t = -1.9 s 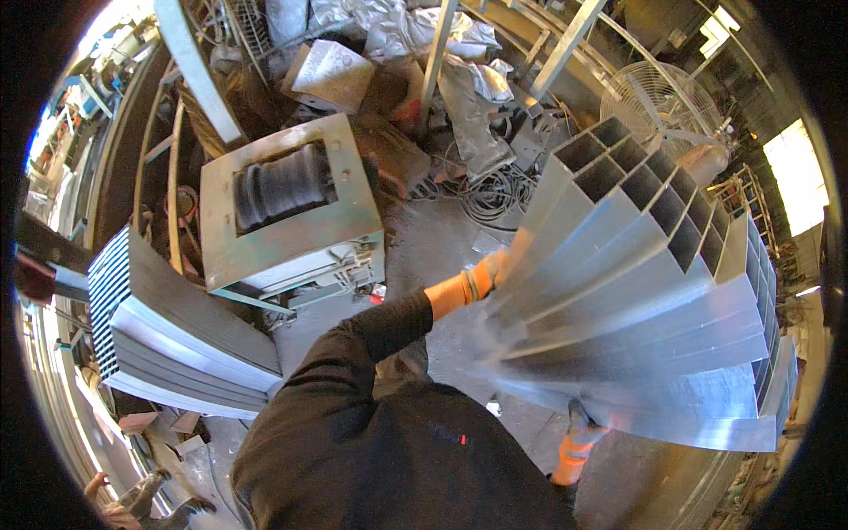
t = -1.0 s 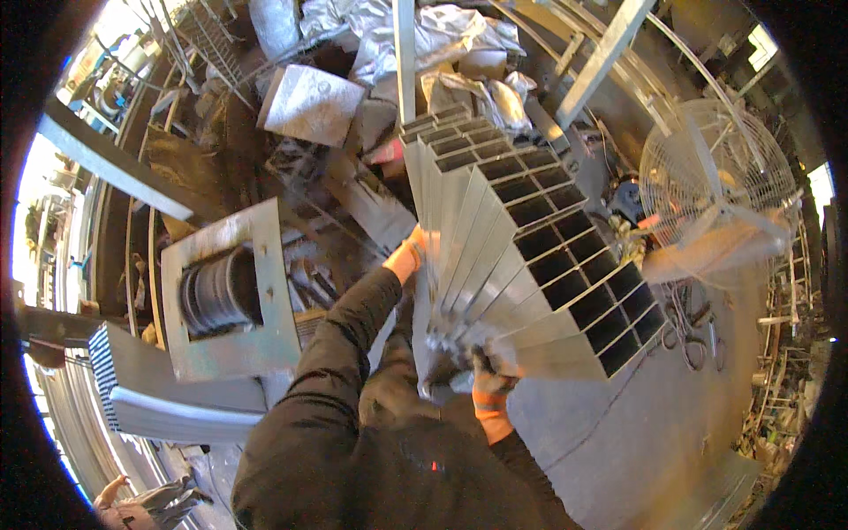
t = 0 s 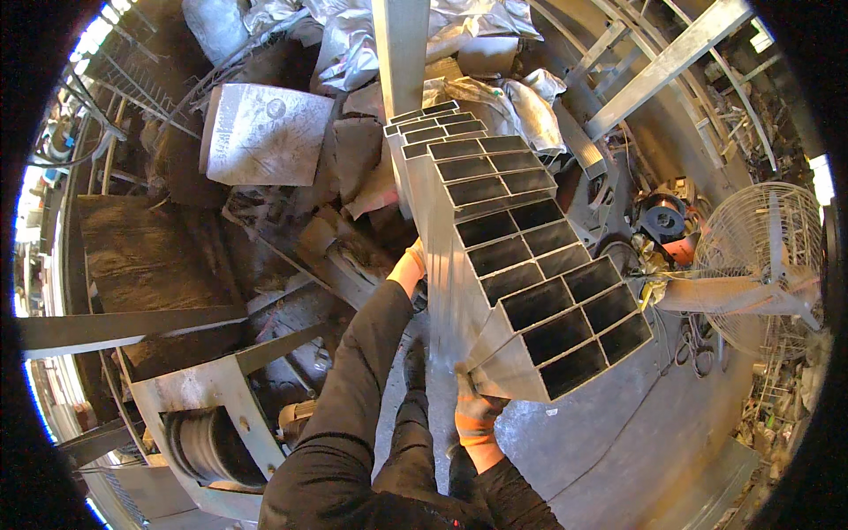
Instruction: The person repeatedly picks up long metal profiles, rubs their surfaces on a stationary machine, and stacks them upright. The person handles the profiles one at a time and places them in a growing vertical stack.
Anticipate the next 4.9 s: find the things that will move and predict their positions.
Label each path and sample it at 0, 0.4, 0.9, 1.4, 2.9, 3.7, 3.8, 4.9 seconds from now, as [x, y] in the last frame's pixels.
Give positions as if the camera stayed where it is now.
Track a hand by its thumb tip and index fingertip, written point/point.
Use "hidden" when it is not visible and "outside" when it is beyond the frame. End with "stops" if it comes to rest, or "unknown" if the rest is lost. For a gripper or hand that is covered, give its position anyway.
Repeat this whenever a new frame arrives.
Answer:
large bundle of rectangular metal tubes: [490, 258] [419, 298] [325, 306] [323, 304] [452, 278] [379, 303] [376, 304] [436, 253]
left hand: [436, 232]/[453, 240] [406, 250]/[422, 254] [378, 284]/[394, 291] [376, 295]/[391, 303] [394, 283]/[409, 271] [386, 321]/[397, 309] [385, 322]/[397, 310] [382, 230]/[402, 211]
right hand: [461, 373]/[467, 372] [433, 386]/[454, 361] [446, 381]/[502, 370] [473, 396]/[512, 385] [498, 373]/[501, 358] [461, 328]/[460, 306] [461, 327]/[459, 305] [462, 247]/[448, 238]

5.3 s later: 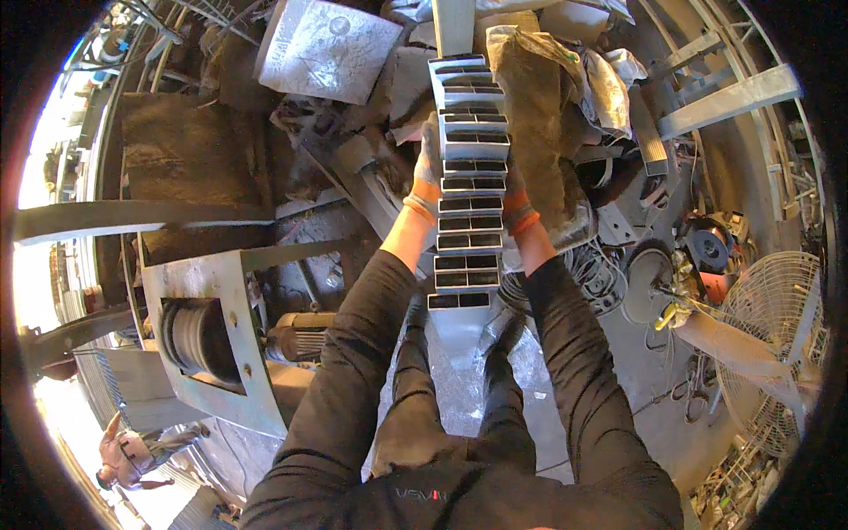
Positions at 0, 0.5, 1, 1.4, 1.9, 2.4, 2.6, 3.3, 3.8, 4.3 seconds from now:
large bundle of rectangular metal tubes: [469, 192] [465, 198] [464, 230] [477, 243] stops
pair of rectangular metal tubes: hidden hidden [460, 367] [449, 379] [467, 513] outside outside outside [239, 498] [251, 490]
left hand: [419, 128]/[458, 123] [432, 275]/[443, 262] [405, 332]/[409, 300] [457, 365]/[430, 317] [478, 505]/[465, 487] outside outside outside outside outside/[301, 528]
right hand: [500, 157]/[476, 152] [479, 285]/[488, 256] [488, 322]/[486, 299] [499, 345]/[498, 336] outside [485, 507]/[483, 494] [449, 490]/[439, 479] [222, 507]/[209, 494] [222, 480]/[214, 465] [234, 480]/[235, 466]

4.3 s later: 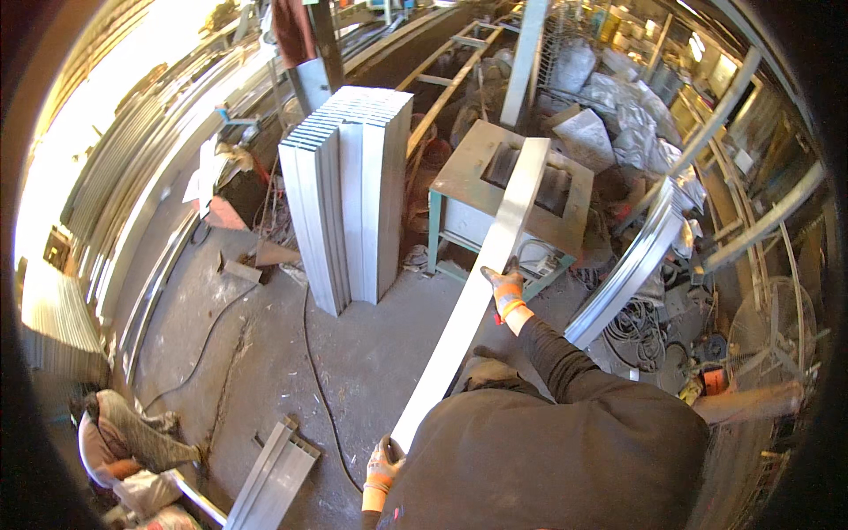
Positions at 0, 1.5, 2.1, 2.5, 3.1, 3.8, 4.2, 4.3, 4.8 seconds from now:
pair of rectangular metal tubes: [474, 298] [534, 203] [489, 291] [474, 306] [525, 206] [527, 208] [497, 268] [485, 292] [476, 300]
left hand: [405, 451]/[388, 436] [504, 249]/[508, 261] [428, 386]/[440, 392] [390, 427]/[399, 436] [513, 247]/[492, 253] [512, 253]/[491, 261] [467, 348]/[446, 347] [454, 377]/[433, 372] [424, 418]/[412, 409]
right hand: [483, 268]/[501, 257] [544, 149]/[551, 140] [506, 226]/[515, 216] [488, 264]/[507, 244] [512, 163]/[512, 152] [533, 167]/[534, 155] [505, 209]/[513, 195] [497, 224]/[509, 209] [477, 261]/[488, 239]

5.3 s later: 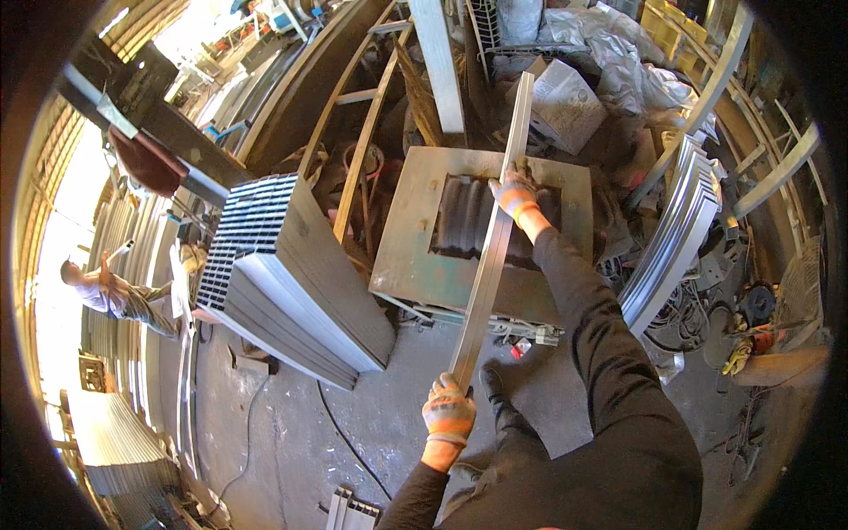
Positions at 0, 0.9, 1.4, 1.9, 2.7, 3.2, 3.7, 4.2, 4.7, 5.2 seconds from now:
pair of rectangular metal tubes: [494, 252] [465, 434] [471, 395] [499, 261] [464, 454] [420, 510] outside [452, 464] [489, 320] [503, 275]
left hand: [469, 395]/[450, 386] outside [426, 517]/[425, 510] [472, 361]/[466, 364] outside outside outside outside [448, 426]/[464, 439] [463, 368]/[482, 382]
right hand: [494, 185]/[507, 164] [457, 399]/[476, 372] [485, 355]/[493, 331] [484, 195]/[501, 177] [445, 421]/[460, 395] [414, 527]/[384, 509] outside [451, 438]/[471, 409] [488, 255]/[490, 228] [502, 198]/[503, 186]

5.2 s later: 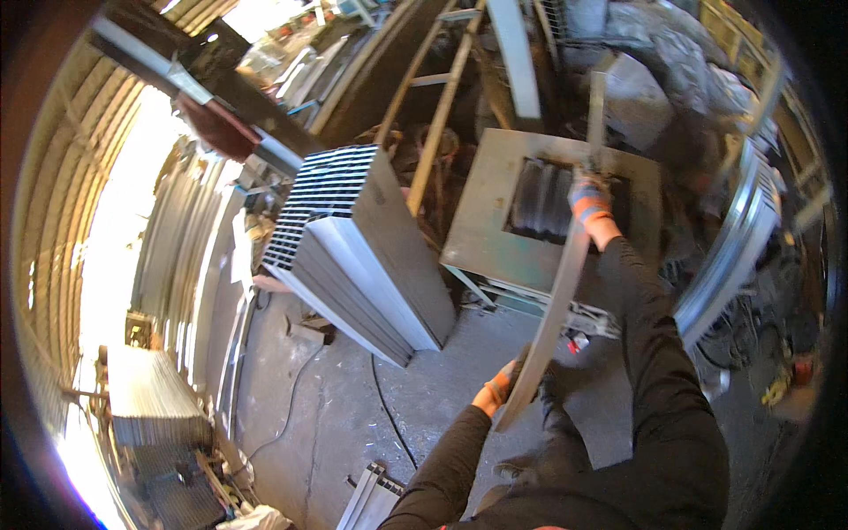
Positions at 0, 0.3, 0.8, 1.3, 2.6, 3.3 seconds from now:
pair of rectangular metal tubes: [574, 258] [547, 333] [498, 413] [559, 254] [517, 412] [571, 237]
left hand: [526, 348]/[542, 365] [494, 435]/[505, 453] [437, 504]/[454, 515] [526, 370]/[505, 369] outside/[445, 513] [544, 361]/[526, 341]
right hand: [576, 184]/[577, 172] [554, 265]/[558, 243] [497, 388]/[498, 364] [552, 197]/[567, 178] [499, 403]/[522, 376] [573, 171]/[583, 153]

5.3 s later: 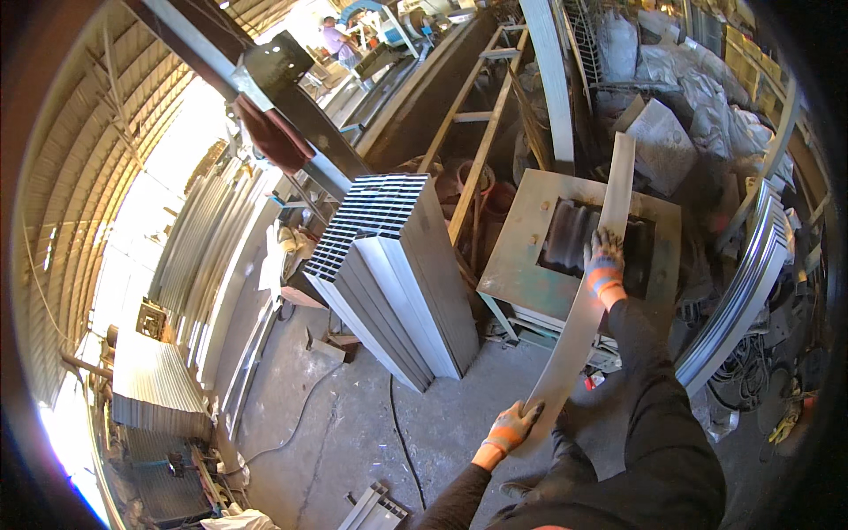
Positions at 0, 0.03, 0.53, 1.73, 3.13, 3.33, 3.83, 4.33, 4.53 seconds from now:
pair of rectangular metal tubes: [592, 298] [590, 303] [539, 422] [440, 364] [399, 283] [405, 290] [418, 294] [405, 295] [399, 293]
left hand: [543, 409]/[532, 407] [537, 418]/[526, 415] [459, 520]/[456, 513] [470, 395]/[409, 364] [412, 303]/[387, 293] [418, 311]/[389, 304] [414, 313]/[422, 310] [423, 311]/[430, 303] [420, 307]/[420, 303]
right hand: [589, 243]/[598, 227] [586, 252]/[596, 236] [531, 381]/[551, 358] [452, 432]/[460, 408] [485, 358]/[490, 345] [479, 356]/[484, 343] [426, 310]/[427, 294] [383, 255]/[394, 239] [380, 248]/[387, 238]

